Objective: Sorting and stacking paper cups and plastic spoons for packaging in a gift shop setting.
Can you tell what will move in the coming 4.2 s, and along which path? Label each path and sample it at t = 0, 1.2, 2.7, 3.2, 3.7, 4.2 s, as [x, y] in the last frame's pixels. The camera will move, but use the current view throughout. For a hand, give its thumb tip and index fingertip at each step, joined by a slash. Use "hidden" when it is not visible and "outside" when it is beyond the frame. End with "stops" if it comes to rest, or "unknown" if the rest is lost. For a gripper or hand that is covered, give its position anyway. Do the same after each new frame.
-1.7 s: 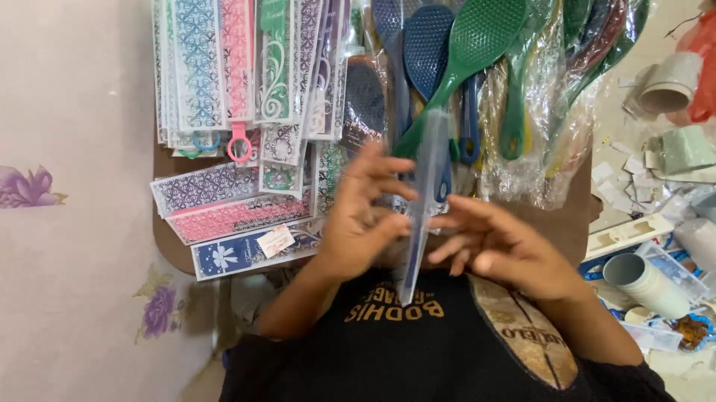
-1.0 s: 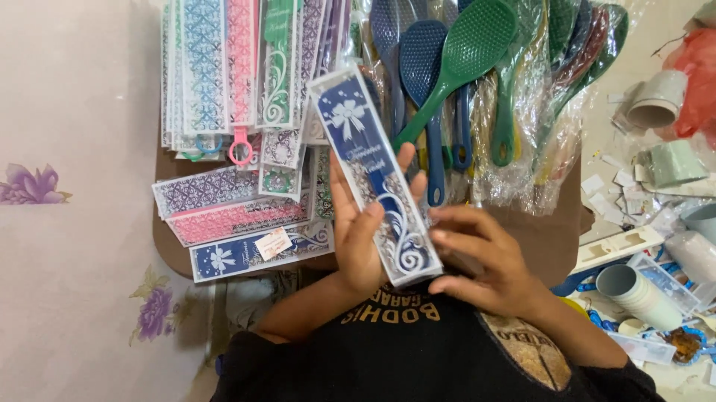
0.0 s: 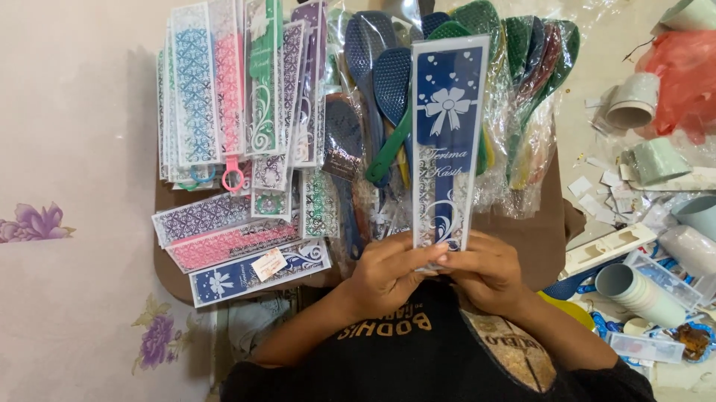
navy fan in clear gift box: [446, 151] [436, 148] outside [608, 121] stops
stack of pastel cups: [650, 301] [650, 301] [650, 301] [650, 301] [701, 318] hidden
left hand: [436, 266]/[444, 244] [432, 259]/[446, 253] [451, 277]/[447, 224] [471, 270]/[475, 227] [463, 267]/[468, 229] [474, 284]/[476, 242]
right hand: [440, 268]/[438, 262] [435, 269]/[437, 255] [650, 157]/[711, 122] [605, 229]/[652, 214] [646, 280]/[653, 279] unknown

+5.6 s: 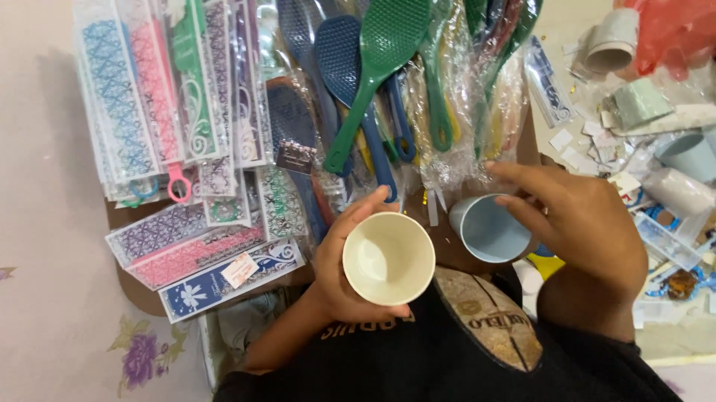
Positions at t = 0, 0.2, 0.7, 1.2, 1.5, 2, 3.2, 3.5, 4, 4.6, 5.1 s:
stack of pastel cups: [386, 265] [414, 280] [413, 278] [422, 277] [421, 261] [438, 260] [434, 243] [428, 241] [437, 244] [440, 242] [443, 245]
cream cup: [388, 259] [414, 277] [418, 276] [583, 282] [555, 213] [495, 211] stops
mint green cup: hidden hidden hidden [424, 283] [419, 267] [438, 269] [433, 252] [426, 249] [434, 251] stops
bunch of white paper tags: [587, 148] [587, 148] [587, 148] [587, 148] [587, 148] [587, 148] [587, 148] [587, 148] [587, 148] [587, 148] [560, 128]
long cream cardboard box: [636, 187] [636, 187] [636, 187] [636, 187] [636, 187] [636, 187] [583, 170] [624, 172] stops
left hand: [408, 314]/[370, 206] [417, 330]/[380, 208] [421, 326]/[393, 216] [442, 335]/[418, 250] [439, 318]/[421, 245] [447, 320]/[443, 243] [451, 303]/[436, 226] [447, 301]/[432, 228] [456, 297]/[444, 225] [458, 295]/[448, 225] [456, 302]/[450, 232]
right hand: [503, 201]/[496, 164] [461, 263]/[458, 231] [449, 306]/[429, 296] [591, 320]/[629, 306] [538, 254]/[568, 252] [640, 110]/[638, 101] [610, 158]/[619, 132] [663, 215]/[674, 225] [492, 186]/[492, 172] [554, 185]/[560, 179] [560, 134]/[570, 123]

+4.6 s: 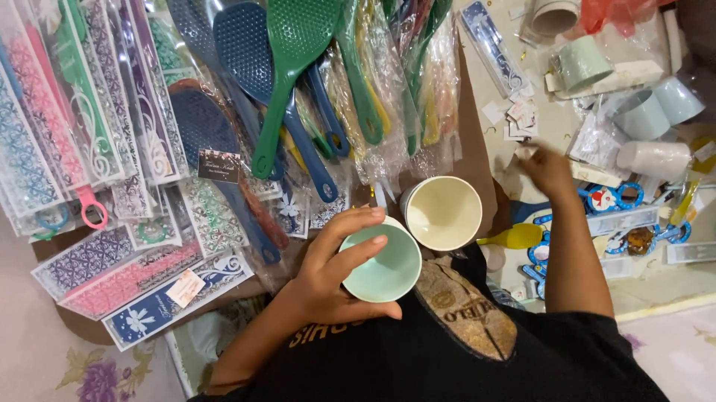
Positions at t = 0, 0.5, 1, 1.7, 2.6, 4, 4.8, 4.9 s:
bunch of white paper tags: [518, 118] [518, 110] [524, 117] [520, 117] [510, 113] [509, 128] [502, 118] [500, 117]
right hand: [521, 166]/[527, 160] [525, 113]/[534, 100] [468, 99]/[464, 113] [501, 106]/[497, 101] [501, 131]/[526, 100] [523, 154]/[520, 110] [513, 145]/[504, 103] [510, 139]/[498, 101]

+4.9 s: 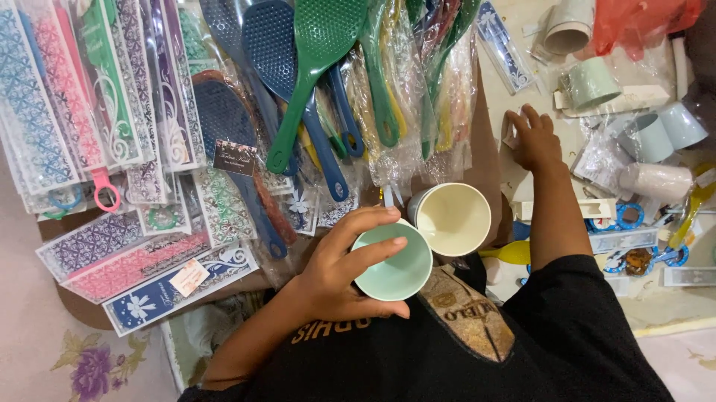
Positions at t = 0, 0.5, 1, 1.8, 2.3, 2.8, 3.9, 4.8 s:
stack of pastel cups: [392, 257] [392, 256] [392, 252] [395, 260] [397, 263] [391, 259] [367, 271] [367, 271]
mint green cup: [392, 261] [392, 260] [393, 256] [396, 266] [396, 269] [391, 264] [370, 282] [370, 282]
bunch of white paper tags: [511, 130] [514, 130] [523, 139] [516, 139] [514, 143] [581, 138] [225, 209] [232, 231]
left hand: [414, 309]/[407, 239] [415, 308]/[408, 238] [415, 306]/[408, 238] [418, 315]/[413, 246] [417, 316]/[415, 247] [411, 315]/[407, 247] [212, 164]/[265, 142] [216, 191]/[241, 161]
right hand: [520, 152]/[511, 114] [507, 151]/[517, 112] [529, 139]/[546, 119] [510, 146]/[534, 135] [508, 148]/[531, 146] [567, 138]/[595, 131] [279, 192]/[198, 141] [306, 266]/[313, 257]

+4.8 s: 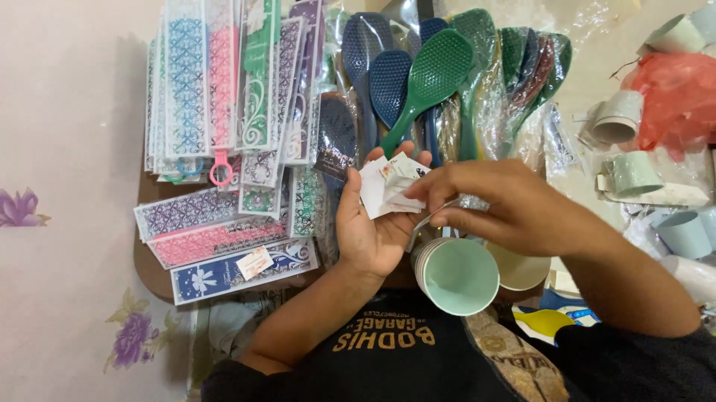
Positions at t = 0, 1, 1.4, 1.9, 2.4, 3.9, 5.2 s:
bunch of white paper tags: [393, 185] [376, 203] [365, 162] [427, 37] [443, 58] [438, 93] [424, 79]
single small paper tag: [431, 220] [511, 270] [486, 258] [500, 261] [495, 255] [485, 263] hidden
green plastic rice paddle: [423, 95] [423, 95] [423, 95] [423, 95] [411, 111] [408, 135] [425, 120]
left hand: [351, 170]/[378, 151] [374, 203]/[364, 165] [373, 173]/[366, 115] [415, 51]/[426, 36] [441, 59]/[435, 45] [435, 113]/[459, 24] unknown
right hand: [438, 226]/[445, 219] [511, 273]/[529, 243] [495, 260]/[493, 250] [504, 263]/[505, 252] [499, 258]/[501, 250] [495, 266]/[494, 256] [456, 282]/[447, 270]

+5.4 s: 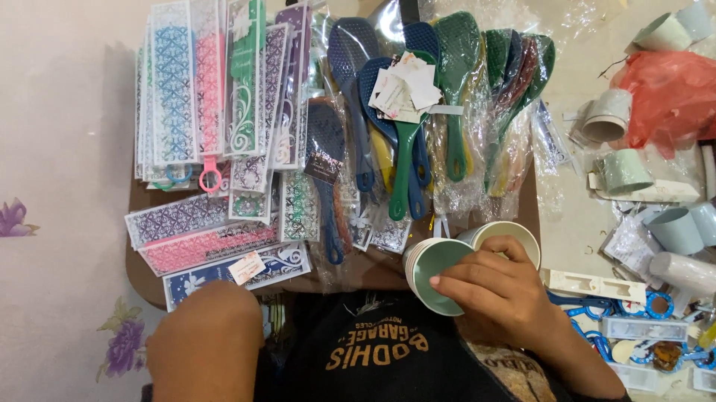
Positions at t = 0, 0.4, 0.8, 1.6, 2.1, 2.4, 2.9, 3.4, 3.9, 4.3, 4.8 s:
stack of pastel cups: [436, 272] [436, 272] [444, 279] [444, 280] [444, 280] [447, 281] [445, 279] [447, 282] [433, 288] [423, 299] [453, 307]
mint green cup: [446, 278] [453, 283] [451, 281] [453, 284] [452, 286] [456, 287] [458, 285] [462, 288] [510, 302] [477, 305] [451, 264]
right hand: [448, 292]/[434, 281] [448, 299]/[451, 295] [434, 347]/[441, 304] [430, 317]/[433, 309] [428, 315]/[435, 314] [429, 316]/[439, 316] [431, 313]/[442, 313] [434, 317]/[445, 315] [517, 355]/[524, 341] [464, 360]/[467, 341] [530, 276]/[577, 240]

